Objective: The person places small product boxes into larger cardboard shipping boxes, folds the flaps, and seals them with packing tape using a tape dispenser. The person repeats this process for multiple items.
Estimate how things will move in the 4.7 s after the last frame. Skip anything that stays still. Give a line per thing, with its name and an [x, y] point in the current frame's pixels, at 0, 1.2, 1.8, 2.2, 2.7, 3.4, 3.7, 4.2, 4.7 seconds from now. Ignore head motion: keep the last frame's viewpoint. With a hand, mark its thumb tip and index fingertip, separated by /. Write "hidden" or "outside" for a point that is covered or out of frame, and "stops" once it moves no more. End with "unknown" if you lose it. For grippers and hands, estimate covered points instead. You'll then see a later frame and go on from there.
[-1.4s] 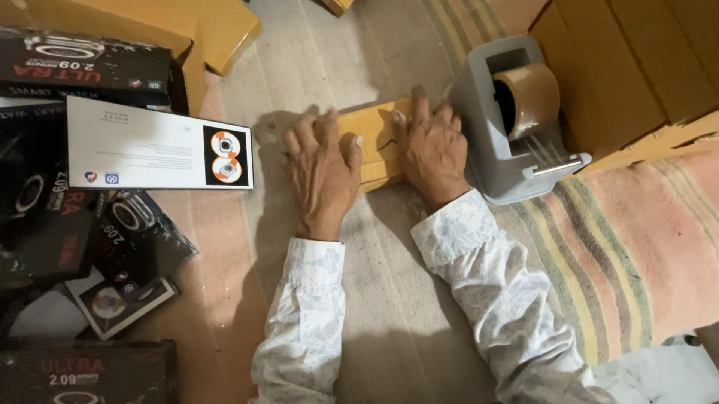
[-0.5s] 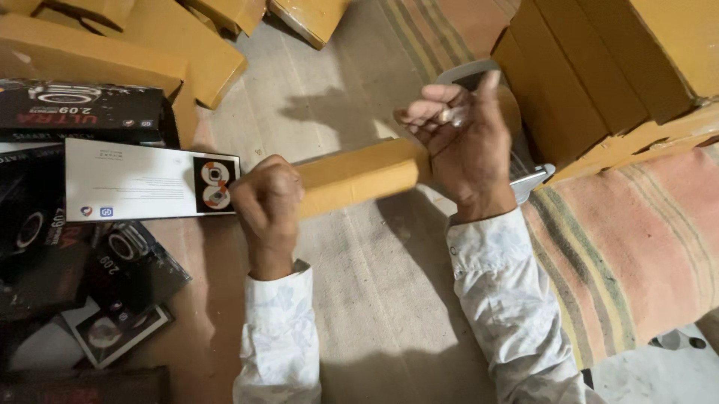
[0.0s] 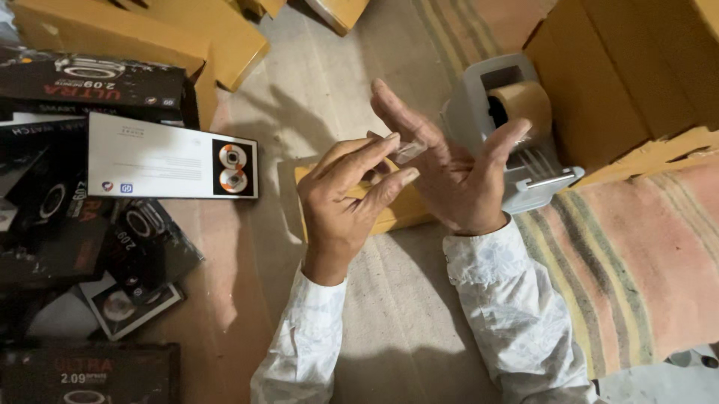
small yellow cardboard box: [365, 200] [368, 199] [378, 195] [380, 197] [380, 197] [384, 189] stops
crumpled scrap of clear tape: [407, 150] [298, 147] [338, 154] [363, 156] [372, 156] [426, 129] [428, 136] [430, 146] hidden
left hand: [404, 170]/[389, 136] [292, 130]/[297, 130] [343, 148]/[332, 127] [366, 157]/[361, 151] [366, 153]/[363, 144] [338, 159]/[322, 155] [347, 163]/[320, 157] [361, 173]/[325, 157] [358, 171]/[323, 159]
right hand: [526, 132]/[392, 112] [363, 186]/[380, 134] [377, 157]/[405, 116] [392, 157]/[388, 141] [375, 167]/[377, 151] [425, 127]/[444, 132] [471, 138]/[476, 137] [429, 145]/[448, 148] [461, 124]/[462, 121]

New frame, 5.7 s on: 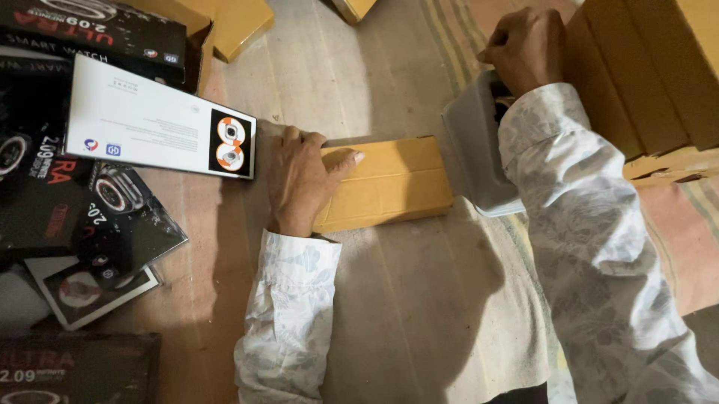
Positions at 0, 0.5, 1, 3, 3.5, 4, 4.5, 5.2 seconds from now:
small yellow cardboard box: [352, 9] [352, 9] [352, 9] [352, 9] [352, 9] outside [337, 150] [327, 150]
left hand: [357, 160]/[321, 147] [355, 155]/[333, 141] [365, 139]/[336, 142] [322, 131]/[321, 135] [303, 108]/[318, 139] [289, 110]/[312, 134] [333, 127]/[303, 92] [390, 170]/[333, 108]
right hand: [486, 49]/[488, 42] [375, 132]/[388, 110] [382, 147]/[415, 128] unknown

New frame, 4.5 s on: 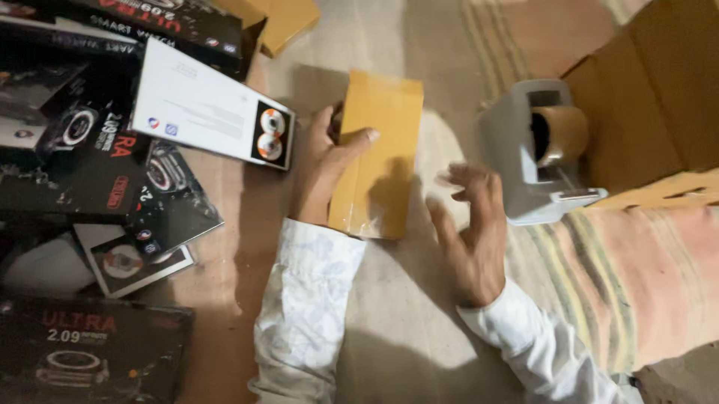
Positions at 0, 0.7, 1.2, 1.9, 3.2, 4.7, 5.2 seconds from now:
small yellow cardboard box: [377, 155] [376, 154] [341, 195] [316, 217] [301, 223] [411, 176] [477, 196]
black smartwatch box with white back: [212, 107] [212, 107] [212, 107] [212, 107] [475, 133] [409, 147] [475, 186]
left hand: [376, 134]/[348, 98] [438, 177]/[389, 115] [400, 144]/[381, 149] [396, 166]/[383, 179] [346, 133]/[340, 146] [356, 146]/[344, 126] [446, 174]/[437, 174]
right hand: [436, 212]/[449, 191] [459, 154]/[451, 110] [428, 188]/[426, 213] [313, 145]/[316, 117] [481, 175]/[502, 170] [445, 186]/[487, 150] [567, 179]/[553, 163]

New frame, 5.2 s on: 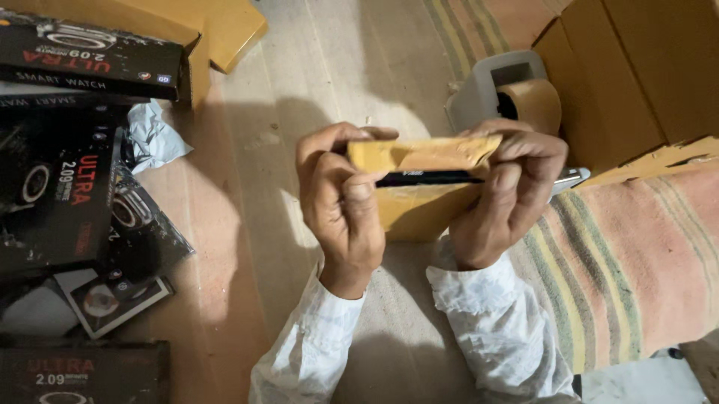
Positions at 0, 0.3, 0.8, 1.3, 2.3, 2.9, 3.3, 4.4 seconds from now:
small yellow cardboard box: [421, 193] [412, 200] [407, 193] [355, 179] [344, 192] [344, 192] [344, 192] [306, 195]
strip of clear packing tape: hidden hidden hidden hidden hidden [592, 184] [550, 199] [346, 171]
left hand: [363, 183]/[371, 176] [374, 171]/[341, 161] [382, 175]/[375, 168] [418, 155]/[378, 104] [480, 273]/[478, 245] [482, 254]/[489, 227] [475, 260]/[471, 237] [347, 238]/[316, 157]
right hand: [511, 166]/[501, 145] [484, 177]/[474, 155] [460, 184]/[447, 171] [438, 145]/[441, 138] [554, 173]/[567, 154] [606, 183]/[623, 171] [557, 209]/[557, 209] [349, 166]/[370, 167]

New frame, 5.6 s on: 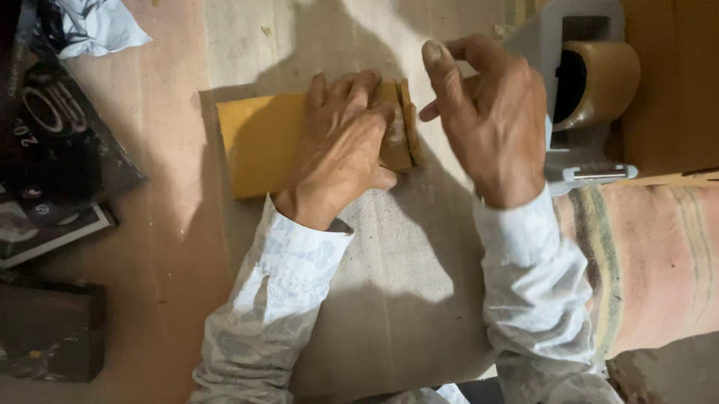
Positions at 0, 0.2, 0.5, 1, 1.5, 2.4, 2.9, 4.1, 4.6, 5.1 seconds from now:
small yellow cardboard box: [315, 139] [318, 136] [318, 143] [303, 165] [303, 165] [303, 165] [303, 165] [307, 155] [316, 155] [320, 155]
strip of clear packing tape: [404, 121] [414, 121] [476, 109] [420, 61] [447, 97] [489, 143] [430, 92] [351, 49] [347, 47] [322, 46]
left hand: [391, 186]/[380, 123] [394, 187]/[385, 132] [406, 191]/[382, 99] [423, 127]/[389, 63] [460, 138]/[448, 138] [414, 122]/[418, 140] [383, 88]/[386, 79] [283, 53]/[297, 41] [279, 51]/[288, 49] [253, 45]/[262, 47]
right hand: [438, 56]/[441, 67] [459, 52]/[464, 64] [563, 70]/[538, 75] [523, 103]/[497, 67] [540, 97]/[517, 50] [501, 174]/[500, 132] [482, 93]/[474, 100] [375, 162]/[371, 134] [375, 145]/[399, 99] [396, 133]/[395, 128]

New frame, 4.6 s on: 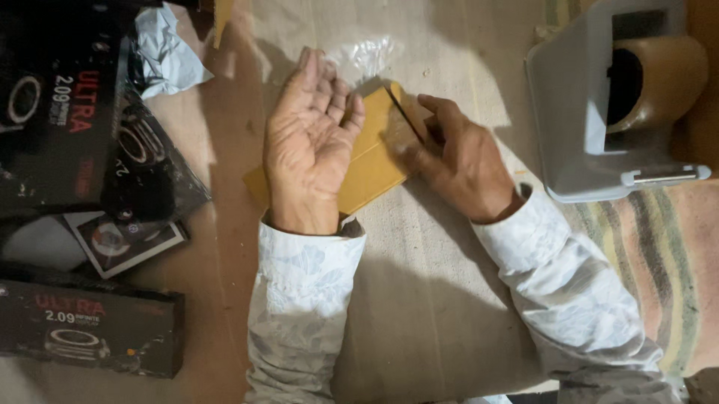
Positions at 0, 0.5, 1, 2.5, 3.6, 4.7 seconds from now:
small yellow cardboard box: [343, 159] [348, 158] [338, 162] [470, 114] [500, 180] [495, 224]
strip of clear packing tape: [365, 54] [342, 55] [343, 63] [501, 62] [539, 68] outside
left hand: [302, 66]/[311, 63] [279, 64]/[289, 64] [281, 74]/[293, 66] [378, 225]/[422, 70] [517, 213]/[571, 119] [571, 244]/[649, 235]
right hand: [400, 145]/[423, 96] [423, 130]/[423, 126] [393, 173]/[391, 126] [476, 151]/[546, 82] [505, 210]/[578, 64] outside

